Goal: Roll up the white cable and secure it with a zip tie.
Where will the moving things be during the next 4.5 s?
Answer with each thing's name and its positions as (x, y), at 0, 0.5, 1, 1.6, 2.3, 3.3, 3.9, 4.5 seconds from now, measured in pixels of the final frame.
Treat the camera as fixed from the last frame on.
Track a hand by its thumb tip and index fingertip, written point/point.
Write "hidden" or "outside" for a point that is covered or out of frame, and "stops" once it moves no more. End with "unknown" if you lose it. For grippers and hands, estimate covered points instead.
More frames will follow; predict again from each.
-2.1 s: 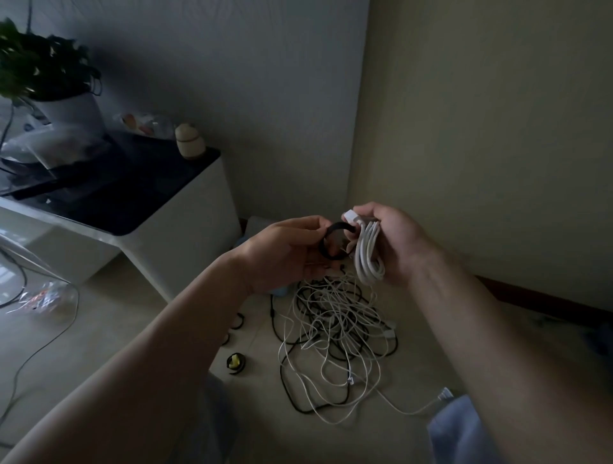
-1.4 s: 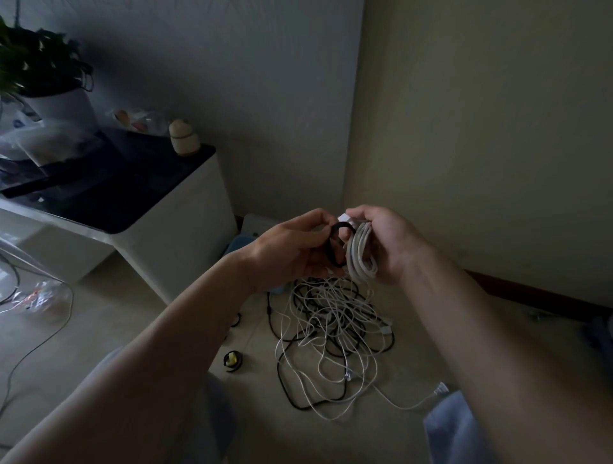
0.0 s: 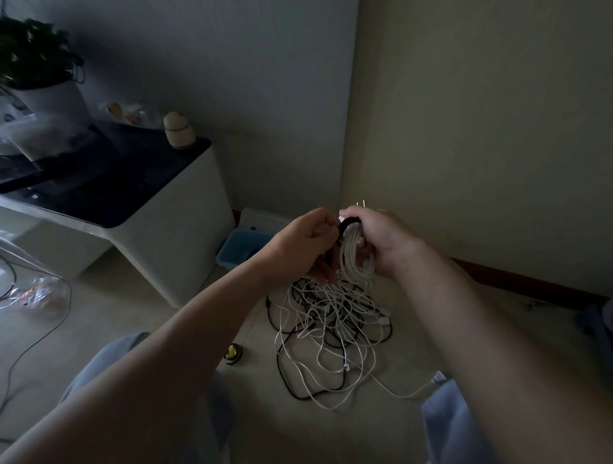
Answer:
coiled white cable: (353, 255) (352, 254) (351, 257) (347, 259) (343, 261) (347, 245) (343, 235) (325, 254)
black cable tie strap: (348, 225) (344, 226) (349, 231) (346, 231) (346, 234) (343, 223) (322, 215) (318, 224)
left hand: (334, 230)/(340, 236) (332, 230)/(340, 235) (342, 232)/(348, 241) (338, 228)/(346, 238) (337, 237)/(342, 239) (354, 236)/(349, 214) (330, 225)/(333, 213) (329, 235)/(330, 221)
right hand: (339, 215)/(347, 224) (337, 215)/(345, 228) (338, 218)/(337, 229) (333, 217)/(329, 227) (338, 217)/(332, 226) (364, 202)/(361, 213) (348, 207)/(347, 217) (325, 223)/(320, 218)

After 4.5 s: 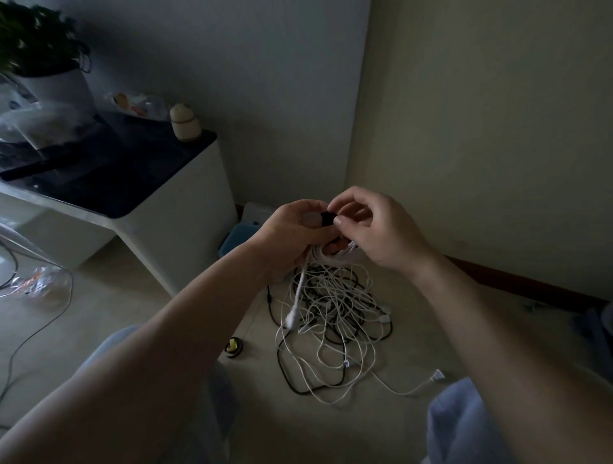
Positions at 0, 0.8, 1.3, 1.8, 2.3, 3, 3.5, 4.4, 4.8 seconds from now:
coiled white cable: (333, 249) (346, 265) (343, 267) (346, 267) (344, 265) (347, 265) (347, 265) (321, 250) (322, 247)
black cable tie strap: (328, 219) (338, 234) (336, 236) (341, 236) (338, 237) (344, 240) (343, 239) (339, 247) (337, 239)
left hand: (338, 230)/(339, 216) (349, 257)/(350, 239) (345, 260)/(344, 239) (349, 266)/(352, 240) (342, 264)/(349, 247) (339, 249)/(351, 244) (341, 253)/(356, 244) (325, 232)/(332, 220) (330, 230)/(325, 217)
right hand: (334, 218)/(330, 213) (345, 211)/(339, 209) (338, 242)/(327, 229) (339, 219)/(339, 219) (335, 234)/(337, 229) (345, 239)/(343, 229) (341, 227)/(346, 223) (347, 241)/(330, 236) (337, 234)/(346, 225)

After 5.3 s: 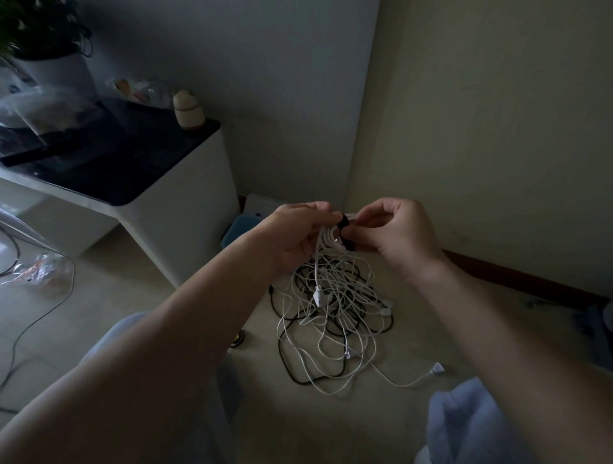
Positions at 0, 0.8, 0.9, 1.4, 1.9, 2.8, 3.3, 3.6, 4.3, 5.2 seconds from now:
coiled white cable: (330, 238) (328, 232) (327, 232) (341, 234) (335, 232) (295, 197) (298, 200) (296, 208) (289, 212) (265, 215)
black cable tie strap: (345, 231) (341, 220) (342, 220) (341, 211) (339, 209) (303, 183) (311, 193) (308, 202) (288, 206) (265, 208)
left hand: (340, 221)/(332, 213) (333, 207)/(336, 209) (334, 207)/(339, 206) (344, 225)/(345, 208) (335, 213)/(339, 216) (283, 204)/(293, 217) (280, 210)/(288, 204) (297, 215)/(292, 215) (281, 225)/(280, 214) (256, 212)/(255, 222)
right hand: (339, 236)/(357, 223) (342, 217)/(347, 212) (344, 217)/(348, 213) (346, 210)/(343, 196) (338, 212)/(338, 210) (304, 180)/(300, 182) (313, 192)/(311, 190) (311, 202)/(308, 201) (282, 222)/(287, 199) (266, 217)/(265, 207)

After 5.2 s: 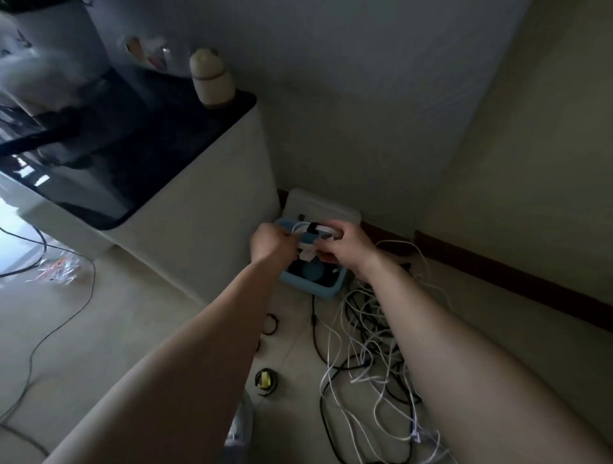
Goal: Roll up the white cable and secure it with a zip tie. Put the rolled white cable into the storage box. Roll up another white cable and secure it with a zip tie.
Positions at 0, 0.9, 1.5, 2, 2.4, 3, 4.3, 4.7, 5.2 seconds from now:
coiled white cable: (312, 236) (291, 253) (284, 262) (284, 262) (284, 262) (284, 262) hidden hidden hidden
long white cable: hidden hidden hidden hidden (395, 338) (430, 299) (578, 223) (578, 294) (503, 302)
left hand: (299, 232)/(298, 246) (273, 249)/(265, 251) (320, 287)/(315, 288) (379, 337)/(378, 335) (391, 342)/(387, 341) (420, 301)/(416, 292) (504, 171)/(570, 180) (518, 232)/(587, 320) (494, 264)/(504, 305)
right hand: (314, 242)/(313, 227) (306, 254)/(310, 242) (360, 276)/(352, 268) (431, 333)/(418, 325) (396, 340)/(398, 342) (445, 303)/(431, 314) (463, 338)/(455, 381) (571, 233)/(529, 278) (542, 312)/(575, 327)

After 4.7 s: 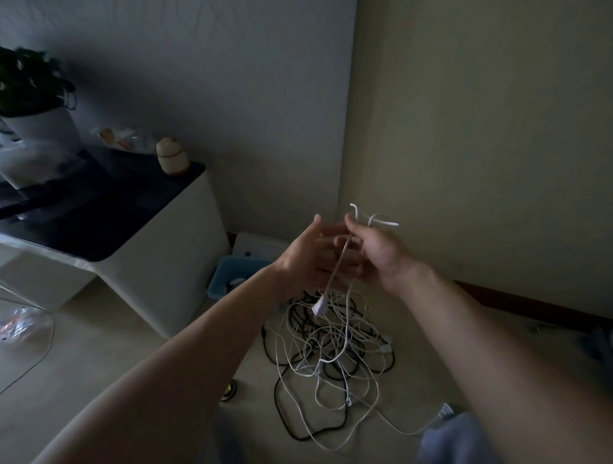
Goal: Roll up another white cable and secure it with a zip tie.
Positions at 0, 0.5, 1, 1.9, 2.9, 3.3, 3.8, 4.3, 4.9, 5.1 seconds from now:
long white cable: (349, 239) (338, 257) (337, 241) (305, 252) (307, 255) (300, 257) (333, 255) (279, 234) (310, 256) (325, 266)
left hand: (322, 217)/(358, 251) (320, 234)/(321, 247) (332, 217)/(336, 235) (306, 233)/(321, 234) (301, 217)/(320, 212) (302, 233)/(316, 244) (339, 228)/(339, 248) (270, 196)/(285, 196) (314, 235)/(327, 258) (335, 219)/(351, 274)
right hand: (342, 215)/(327, 234) (367, 264)/(384, 270) (342, 222)/(346, 243) (315, 264)/(309, 267) (331, 275)/(329, 296) (314, 261)/(324, 273) (350, 231)/(351, 245) (308, 265)/(296, 271) (316, 262)/(327, 264) (328, 240)/(347, 245)

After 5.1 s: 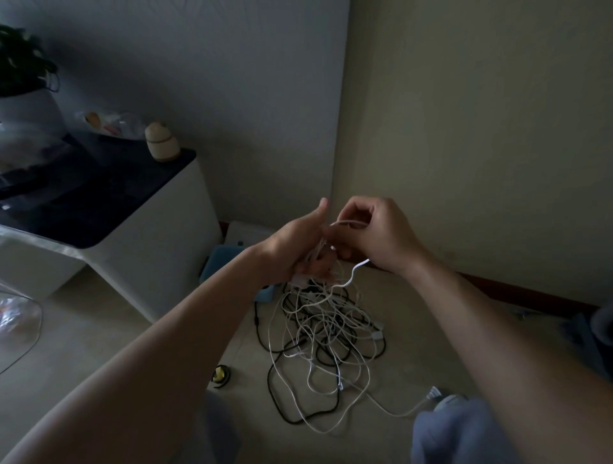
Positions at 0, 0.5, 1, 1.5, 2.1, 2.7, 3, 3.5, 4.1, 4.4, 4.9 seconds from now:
long white cable: (318, 251) (317, 225) (276, 213) (341, 255) (283, 210) (319, 255) (331, 240) (282, 204) (279, 215) (279, 220) (335, 247)
left hand: (328, 203)/(344, 258) (307, 180)/(303, 197) (251, 159)/(287, 183) (340, 196)/(367, 260) (267, 169)/(284, 172) (327, 198)/(346, 267) (340, 208)/(334, 242) (261, 162)/(273, 182) (243, 168)/(279, 188) (254, 170)/(287, 193) (350, 215)/(344, 247)
right hand: (322, 225)/(340, 229) (331, 227)/(338, 258) (338, 241)/(343, 244) (344, 215)/(367, 216) (331, 246)/(330, 255) (328, 227)/(337, 236) (340, 211)/(349, 227) (340, 250)/(344, 270) (352, 238)/(343, 250) (344, 250)/(343, 263) (359, 210)/(367, 226)

